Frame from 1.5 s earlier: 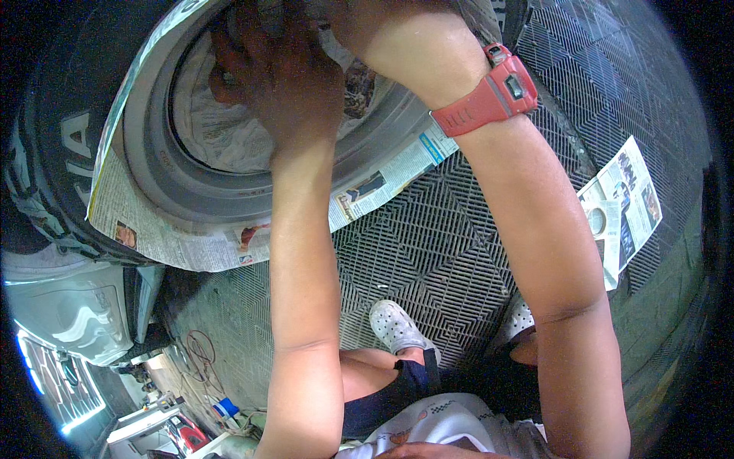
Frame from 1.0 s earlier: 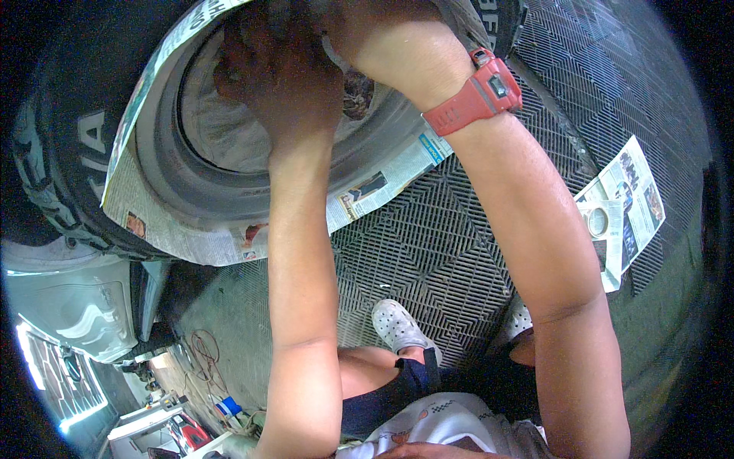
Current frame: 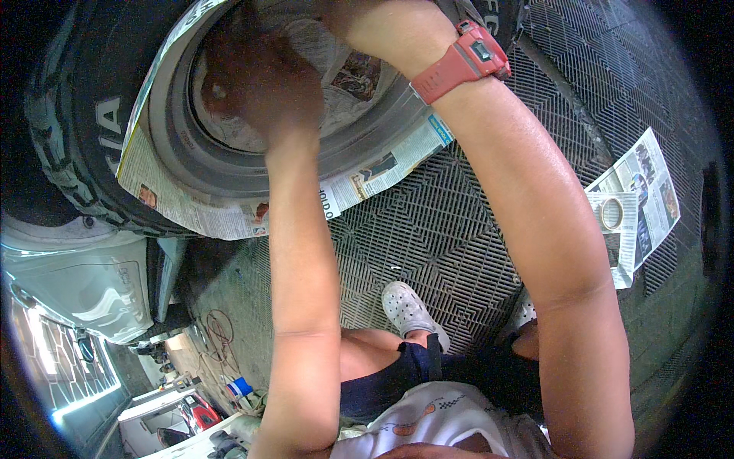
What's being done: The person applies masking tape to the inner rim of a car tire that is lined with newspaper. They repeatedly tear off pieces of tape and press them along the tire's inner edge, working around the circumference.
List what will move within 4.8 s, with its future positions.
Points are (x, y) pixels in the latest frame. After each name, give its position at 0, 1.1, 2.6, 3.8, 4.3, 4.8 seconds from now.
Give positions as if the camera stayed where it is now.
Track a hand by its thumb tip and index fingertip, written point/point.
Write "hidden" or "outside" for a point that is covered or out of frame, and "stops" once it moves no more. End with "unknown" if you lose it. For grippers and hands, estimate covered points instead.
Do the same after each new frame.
tape roll with yellow core: hidden (401, 7) hidden (423, 32) hidden hidden
left hand: (274, 47)/(255, 26) (313, 26)/outside (321, 26)/outside (343, 20)/outside stops
right hand: (335, 2)/(340, 1) (365, 46)/(359, 33) outside (386, 53)/(385, 47) (360, 37)/(362, 33) (360, 26)/(359, 23)

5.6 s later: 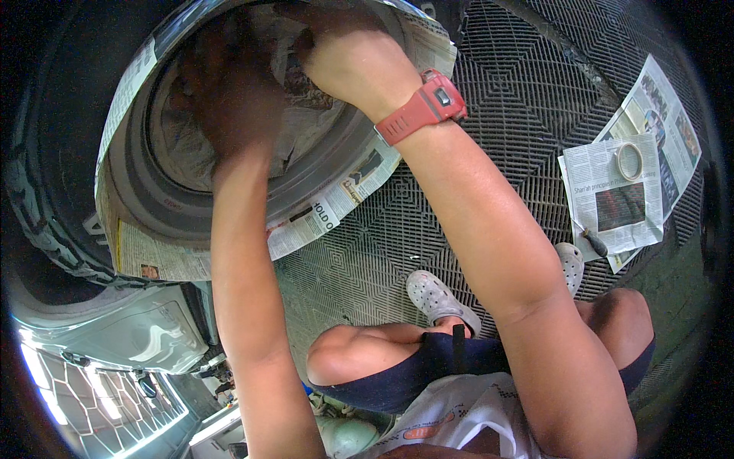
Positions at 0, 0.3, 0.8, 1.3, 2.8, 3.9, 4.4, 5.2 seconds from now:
tape roll with yellow core: hidden hidden hidden hidden (385, 31) hidden hidden (385, 54)
left hand: (261, 49)/(248, 15) (259, 44)/(246, 12) (261, 43)/(248, 9) (285, 38)/(275, 9) (282, 44)/(276, 9) (284, 44)/(282, 13) (305, 42)/(310, 8) (302, 46)/(306, 11)
right hand: (300, 34)/(295, 24) (291, 21)/(289, 7) (291, 29)/(298, 23) (290, 19)/(289, 7) (335, 53)/(340, 44) (327, 26)/(329, 19) (322, 45)/(326, 40) (349, 66)/(349, 49)

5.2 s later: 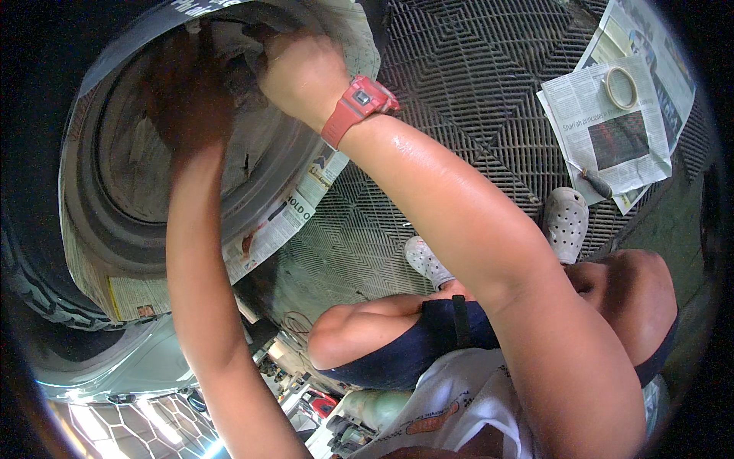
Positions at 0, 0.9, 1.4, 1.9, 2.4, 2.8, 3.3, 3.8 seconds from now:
tape roll with yellow core: (303, 33) hidden hidden hidden (310, 61) (310, 50) hidden hidden
left hand: (213, 61)/(205, 25) (224, 63)/(216, 32) (218, 57)/(210, 36) (233, 55)/(227, 24) (231, 65)/(233, 23) (222, 66)/(227, 30) (230, 63)/(233, 28) (235, 59)/(238, 27)
right hand: (266, 61)/(265, 43) (239, 38)/(246, 28) (247, 36)/(254, 24) (246, 40)/(252, 31) (279, 88)/(272, 66) (276, 63)/(282, 52) (270, 59)/(274, 46) (264, 56)/(268, 39)

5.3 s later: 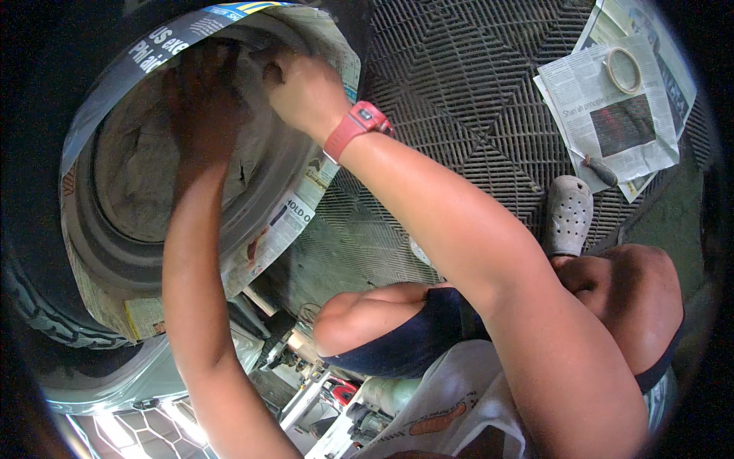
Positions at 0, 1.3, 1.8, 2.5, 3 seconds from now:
left hand: (226, 89)/(229, 49) (219, 85)/(227, 51) (227, 85)/(232, 55) (231, 94)/(242, 63) (228, 91)/(244, 61)
right hand: (269, 75)/(262, 61) (269, 66)/(267, 64) (265, 71)/(258, 61) (276, 89)/(275, 81) (281, 103)/(279, 88)

